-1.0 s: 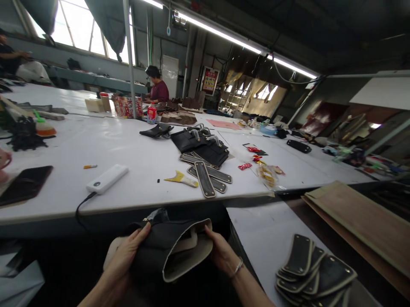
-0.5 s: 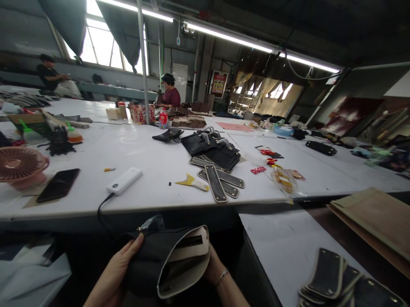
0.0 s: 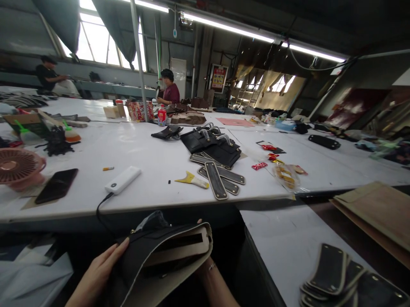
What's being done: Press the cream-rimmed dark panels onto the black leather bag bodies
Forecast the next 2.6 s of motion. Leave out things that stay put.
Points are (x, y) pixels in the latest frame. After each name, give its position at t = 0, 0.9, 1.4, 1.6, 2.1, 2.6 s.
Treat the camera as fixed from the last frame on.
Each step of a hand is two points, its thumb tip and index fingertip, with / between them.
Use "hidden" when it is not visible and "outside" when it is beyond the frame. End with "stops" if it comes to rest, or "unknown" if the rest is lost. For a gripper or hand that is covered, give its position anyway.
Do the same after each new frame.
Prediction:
black leather bag body with cream lining: (157, 266) (165, 264) (172, 266) (174, 266) (166, 267) (166, 269)
left hand: (128, 241)/(129, 243) (137, 234)/(139, 240) (143, 247)/(142, 250) (139, 250)/(142, 248) (135, 252)/(137, 253) unknown

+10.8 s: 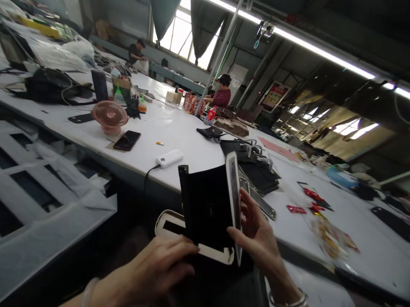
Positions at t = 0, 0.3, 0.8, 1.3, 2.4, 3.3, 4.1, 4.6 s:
black leather bag body with cream lining: (202, 263) (193, 255) (192, 257) (190, 257) (179, 258) (184, 257) (183, 253) (181, 253)
cream-rimmed dark panel with black insert: (229, 207) (222, 199) (217, 205) (212, 214) (189, 232) (188, 231) (188, 231) (193, 232)
left hand: (188, 267)/(202, 254) (162, 222)/(161, 210) (166, 217)/(162, 200) (165, 222)/(166, 204) (158, 213)/(171, 221) (164, 217)/(171, 222) (164, 208)/(178, 219) (163, 209)/(176, 218)
right hand: (230, 224)/(242, 191) (222, 222)/(234, 190) (220, 228)/(230, 196) (226, 232)/(227, 204) (211, 257)/(196, 225) (201, 252)/(193, 223) (202, 240)/(192, 224) (202, 237)/(193, 232)

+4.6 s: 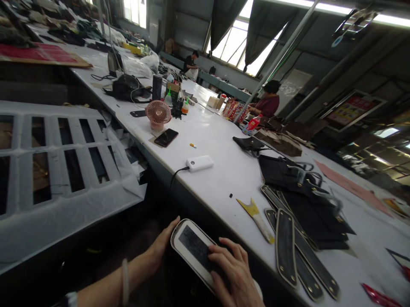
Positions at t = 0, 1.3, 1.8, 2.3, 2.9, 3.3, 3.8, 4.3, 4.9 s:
black leather bag body with cream lining: (190, 281) (182, 277) (181, 276) (174, 280) (170, 282) (171, 279) (171, 280) (219, 300) (204, 299)
cream-rimmed dark panel with black insert: (208, 260) (212, 262) (212, 261) (213, 264) (213, 266) (214, 266) (216, 267) (219, 264) (210, 263)
left hand: (182, 217)/(193, 234) (181, 218)/(186, 226) (180, 217)/(188, 224) (178, 222)/(185, 220) (177, 224)/(185, 221) (179, 223)/(186, 221) (183, 224)/(187, 218) (187, 221)/(189, 210) (198, 247)/(213, 218)
right hand: (218, 273)/(208, 260) (191, 258)/(178, 237) (190, 249)/(175, 236) (175, 238)/(175, 230) (173, 236)/(175, 233) (173, 238)/(175, 234) (182, 240)/(177, 234) (271, 293)/(264, 282) (271, 305)/(247, 284)

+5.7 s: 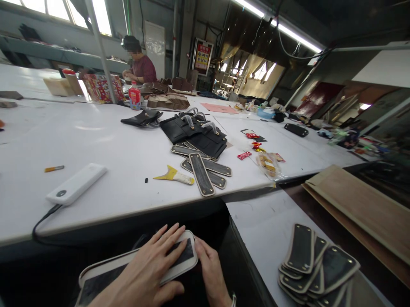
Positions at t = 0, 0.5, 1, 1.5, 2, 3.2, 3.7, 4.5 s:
black leather bag body with cream lining: (190, 286) (186, 279) (188, 278) (188, 276) (189, 274) (194, 293) (168, 305) hidden
cream-rimmed dark panel with black insert: (140, 271) (142, 266) (143, 263) (141, 264) (140, 265) (136, 269) (146, 274) hidden
left hand: (178, 292)/(195, 242) (177, 292)/(194, 241) (184, 285)/(195, 239) (179, 285)/(199, 257) (188, 286)/(197, 261) (187, 291)/(192, 268) (198, 232)/(193, 238) (194, 234)/(191, 234)
right hand: (198, 240)/(189, 233) (193, 234)/(178, 238) (194, 229)/(179, 234) (196, 229)/(180, 234) (196, 228)/(178, 235) (189, 235)/(184, 227) (191, 239)/(185, 229) (190, 260)/(196, 252)

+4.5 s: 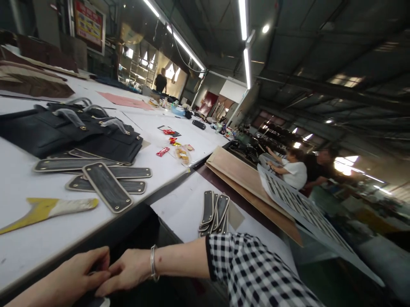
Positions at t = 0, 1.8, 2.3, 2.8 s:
left hand: (105, 272)/(100, 275) outside/(66, 299) outside/(74, 291) outside/(74, 295)

